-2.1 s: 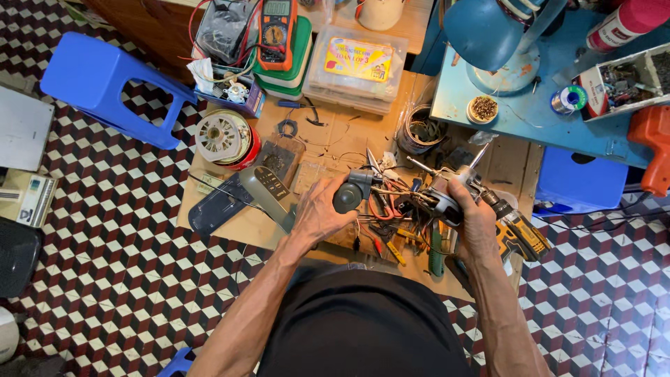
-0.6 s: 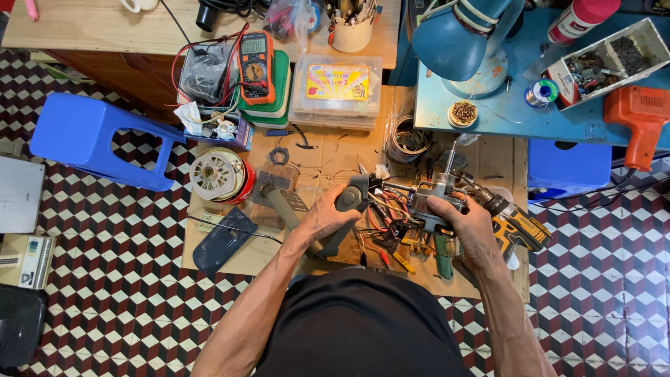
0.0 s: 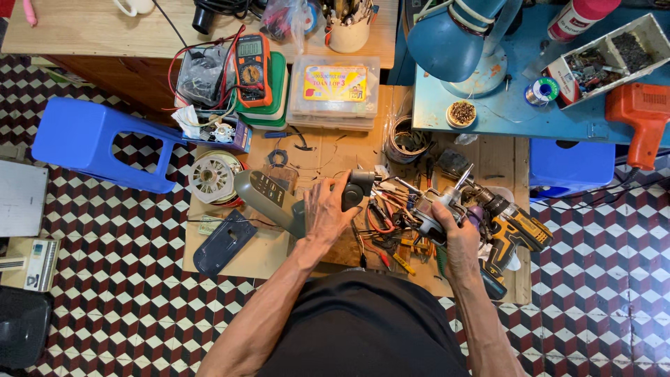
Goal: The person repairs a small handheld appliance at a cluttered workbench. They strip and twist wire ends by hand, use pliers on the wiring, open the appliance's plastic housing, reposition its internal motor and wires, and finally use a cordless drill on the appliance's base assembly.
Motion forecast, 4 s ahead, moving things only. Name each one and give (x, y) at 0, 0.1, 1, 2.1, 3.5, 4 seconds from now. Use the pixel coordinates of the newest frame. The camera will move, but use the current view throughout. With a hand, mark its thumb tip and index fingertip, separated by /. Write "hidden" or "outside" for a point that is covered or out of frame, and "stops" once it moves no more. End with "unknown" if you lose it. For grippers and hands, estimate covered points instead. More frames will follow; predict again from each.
metal fan motor with shaft: (440, 213) (441, 216) (431, 206) (432, 211) (455, 205) (486, 224)
grey plastic fan base with neck: (298, 213) (299, 212) (307, 208) (314, 197) (342, 171) (376, 177)
left hand: (360, 210)/(346, 171) (359, 210)/(347, 172) (354, 211)/(346, 181) (355, 213)/(355, 177) (391, 188)/(389, 153) (423, 206)/(419, 169)
right hand: (437, 208)/(433, 209) (439, 212)/(436, 210) (428, 209)/(432, 204) (418, 224)/(441, 193) (437, 220)/(467, 199) (460, 239)/(512, 207)

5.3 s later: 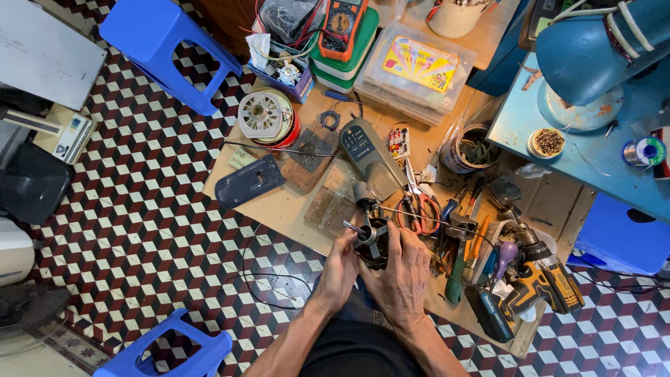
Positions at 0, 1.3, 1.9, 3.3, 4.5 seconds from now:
metal fan motor with shaft: (374, 240) (306, 223) (302, 219) (293, 216) (287, 214)
grey plastic fan base with neck: (368, 170) (344, 157) (341, 153) (325, 154) (325, 154)
yellow and black cordless drill: (544, 281) (523, 266) (543, 265) (286, 148) (279, 149)
left hand: (352, 234)/(362, 213) (295, 219)/(303, 217) (294, 211)/(298, 206) (284, 203)/(282, 218) (277, 202)/(274, 217)
right hand: (363, 260)/(394, 223) (511, 270)/(514, 276) (494, 273)/(503, 268) (287, 170)/(293, 162) (282, 171)/(290, 164)

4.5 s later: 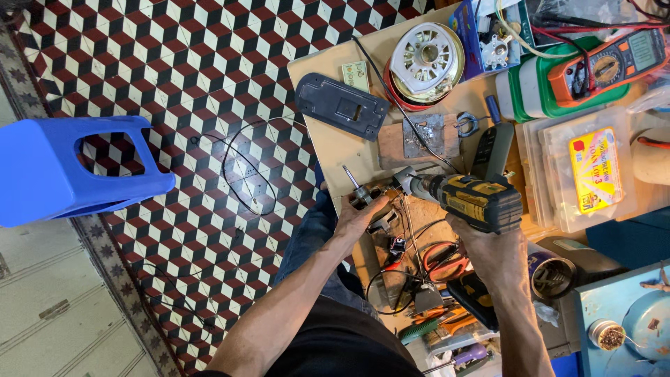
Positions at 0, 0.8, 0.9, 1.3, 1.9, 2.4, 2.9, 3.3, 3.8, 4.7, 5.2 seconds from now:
metal fan motor with shaft: (375, 207) (374, 207) (374, 206) (373, 204) (372, 205) (372, 206) (373, 211) (372, 215) (375, 216) (378, 222) (384, 224)
grey plastic fan base with neck: (482, 168) (482, 168) (482, 168) (482, 168) (482, 168) (482, 168) (482, 168) (482, 168) (482, 168) (485, 211) (511, 239)
yellow and black cordless drill: (477, 205) (461, 179) (455, 162) (459, 154) (455, 154) (459, 159) (521, 232) outside (488, 373) hidden hidden
left hand: (386, 200)/(353, 188) (387, 201)/(356, 191) (386, 202)/(360, 194) (387, 199)/(362, 188) (386, 198)/(355, 185) (386, 198)/(361, 186) (387, 201)/(358, 190) (384, 207)/(370, 202) (384, 204)/(373, 199) (394, 218)/(369, 208) (403, 230)/(374, 204)
right hand: (449, 217)/(456, 211) (442, 205)/(460, 191) (440, 195)/(461, 197) (435, 188)/(452, 192) (432, 188)/(448, 193) (436, 191)/(448, 186) (478, 241)/(490, 224) outside outside (424, 226)/(432, 192) (429, 236)/(450, 202)

